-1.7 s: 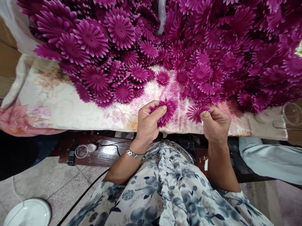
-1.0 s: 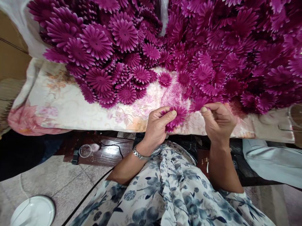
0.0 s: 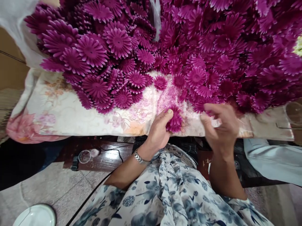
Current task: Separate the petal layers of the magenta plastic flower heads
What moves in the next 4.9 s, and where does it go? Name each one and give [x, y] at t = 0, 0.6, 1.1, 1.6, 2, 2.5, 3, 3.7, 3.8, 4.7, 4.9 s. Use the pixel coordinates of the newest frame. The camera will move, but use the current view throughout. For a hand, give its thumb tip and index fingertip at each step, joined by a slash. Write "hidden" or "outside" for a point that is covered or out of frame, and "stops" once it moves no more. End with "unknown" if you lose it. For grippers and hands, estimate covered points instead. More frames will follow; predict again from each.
stack of magenta petal layers: [175, 121] [174, 128] [171, 115] [175, 116] [175, 118] [172, 118] [173, 120] [177, 120] [174, 119] [173, 113] [173, 115]
magenta petal layer: hidden hidden hidden hidden hidden hidden hidden [193, 104] [209, 91] hidden hidden
left hand: [175, 109]/[178, 116] [171, 109]/[183, 114] [176, 120]/[174, 106] [182, 125]/[184, 108] [173, 115]/[175, 107] [167, 113]/[169, 105] [177, 119]/[176, 108] [178, 117]/[178, 106] [177, 117]/[177, 106] [172, 109]/[175, 99] [177, 111]/[178, 100]
right hand: [202, 116]/[207, 105] [197, 114]/[197, 112] [211, 113]/[212, 108] [179, 119]/[180, 118] [199, 104]/[197, 105] [188, 114]/[189, 106] [183, 110]/[183, 112] [189, 105]/[190, 109] [210, 91]/[211, 94] [194, 96]/[199, 90] [171, 112]/[173, 114]

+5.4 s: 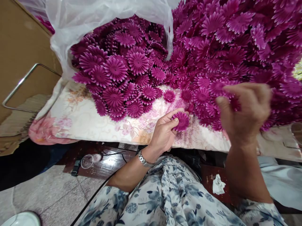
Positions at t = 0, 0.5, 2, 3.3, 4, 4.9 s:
stack of magenta petal layers: [181, 121] [184, 110] [184, 106] [184, 106] [183, 107] [185, 104]
left hand: [182, 119]/[184, 108] [186, 107]/[189, 99] [188, 106]/[191, 96] [192, 103]/[190, 98] [190, 106]/[188, 100] [188, 106]/[184, 99]
right hand: [212, 100]/[217, 91] [187, 107]/[185, 110] [189, 100]/[189, 104] [192, 99]/[191, 104] [193, 100]/[197, 99] [195, 110]/[194, 109]

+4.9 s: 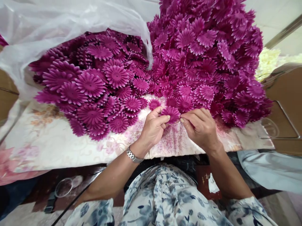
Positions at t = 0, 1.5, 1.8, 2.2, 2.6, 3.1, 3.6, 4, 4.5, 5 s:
stack of magenta petal layers: [170, 116] [168, 120] [168, 121] [168, 121] [170, 124] [165, 122] [168, 125] [168, 119] stops
magenta petal layer: hidden [223, 101] [222, 103] [214, 102] [186, 115] hidden hidden hidden hidden hidden
left hand: [173, 117]/[169, 110] [172, 122]/[173, 113] [173, 122]/[173, 113] [175, 117]/[173, 112] [180, 116]/[176, 114] [170, 112]/[166, 115] [175, 113]/[172, 115] [170, 118]/[171, 107] [170, 123]/[172, 109] [168, 119]/[170, 110]
right hand: [181, 120]/[180, 119] [220, 97]/[220, 95] [216, 100]/[216, 100] [208, 102]/[208, 109] [185, 113]/[194, 121] [202, 105]/[210, 110] [187, 110]/[184, 110] [194, 112]/[193, 103] [170, 118]/[169, 120] [172, 115]/[169, 118]

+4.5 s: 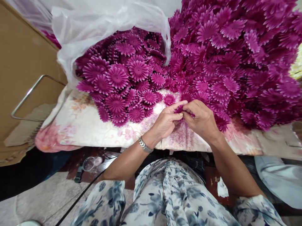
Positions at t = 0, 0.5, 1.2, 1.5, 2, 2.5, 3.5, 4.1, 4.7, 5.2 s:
stack of magenta petal layers: [179, 114] [180, 113] [178, 114] [177, 115] [175, 121] [169, 118] [170, 114] [177, 117] [184, 119] [168, 113]
magenta plastic flower piece: hidden hidden hidden [193, 107] [190, 113] [192, 110] [197, 117] [190, 110] [192, 117] [196, 120]
left hand: [185, 116]/[188, 103] [183, 112]/[186, 103] [184, 110]/[184, 103] [181, 113]/[183, 103] [185, 112]/[185, 109] [177, 105]/[175, 107] [177, 109]/[174, 108] [183, 111]/[184, 110] [193, 120]/[188, 117] [176, 106]/[171, 104]
right hand: [185, 111]/[183, 113] [187, 108]/[184, 111] [185, 114]/[183, 110] [193, 106]/[195, 112] [188, 108]/[204, 119] [190, 113]/[192, 115] [195, 116]/[197, 116] [187, 113]/[187, 113] [187, 116]/[196, 124] [194, 116]/[197, 119]

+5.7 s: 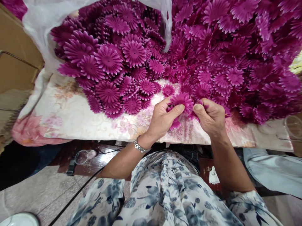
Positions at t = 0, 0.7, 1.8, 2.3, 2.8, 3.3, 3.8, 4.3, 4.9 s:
stack of magenta petal layers: [179, 110] [177, 113] [171, 106] [172, 107] [181, 117] [178, 115] [181, 116] [180, 118] [179, 118]
magenta plastic flower piece: [195, 110] [191, 110] [193, 110] [195, 113] [191, 115] [188, 112] [190, 114] [190, 116] [188, 114]
left hand: [190, 107]/[186, 102] [183, 112]/[182, 113] [177, 104]/[175, 105] [179, 105]/[177, 105] [192, 118]/[188, 118] [187, 115]/[184, 112] [190, 119]/[186, 116] [187, 120]/[183, 116] [185, 118]/[182, 115]
right hand: [194, 104]/[204, 117] [188, 116]/[190, 115] [193, 113]/[197, 106] [195, 110]/[198, 114] [188, 117]/[192, 121] [194, 116]/[189, 116] [189, 121]/[192, 119] [193, 119]/[191, 122] [187, 119]/[187, 119]

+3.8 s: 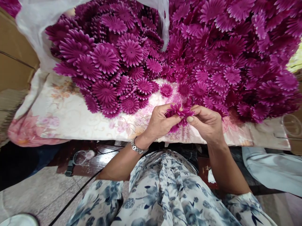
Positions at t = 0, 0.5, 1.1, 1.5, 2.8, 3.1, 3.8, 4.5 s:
stack of magenta petal layers: [178, 116] [177, 118] [175, 117] [176, 118] [173, 117] [173, 120] [171, 117] [160, 110]
magenta plastic flower piece: [187, 113] [187, 115] [185, 113] [185, 114] [182, 113] [181, 116] [187, 113] [188, 110]
left hand: [186, 118]/[183, 115] [184, 119]/[180, 115] [182, 117]/[178, 114] [180, 116]/[175, 120] [178, 115]/[179, 115] [183, 118]/[178, 115] [183, 116]/[178, 114] [170, 107]/[167, 110]
right hand: [186, 120]/[189, 118] [189, 118]/[188, 121] [184, 118]/[184, 118] [188, 117]/[187, 120] [184, 118]/[183, 117] [183, 119]/[183, 112] [186, 117]/[190, 113] [191, 111]/[192, 113]

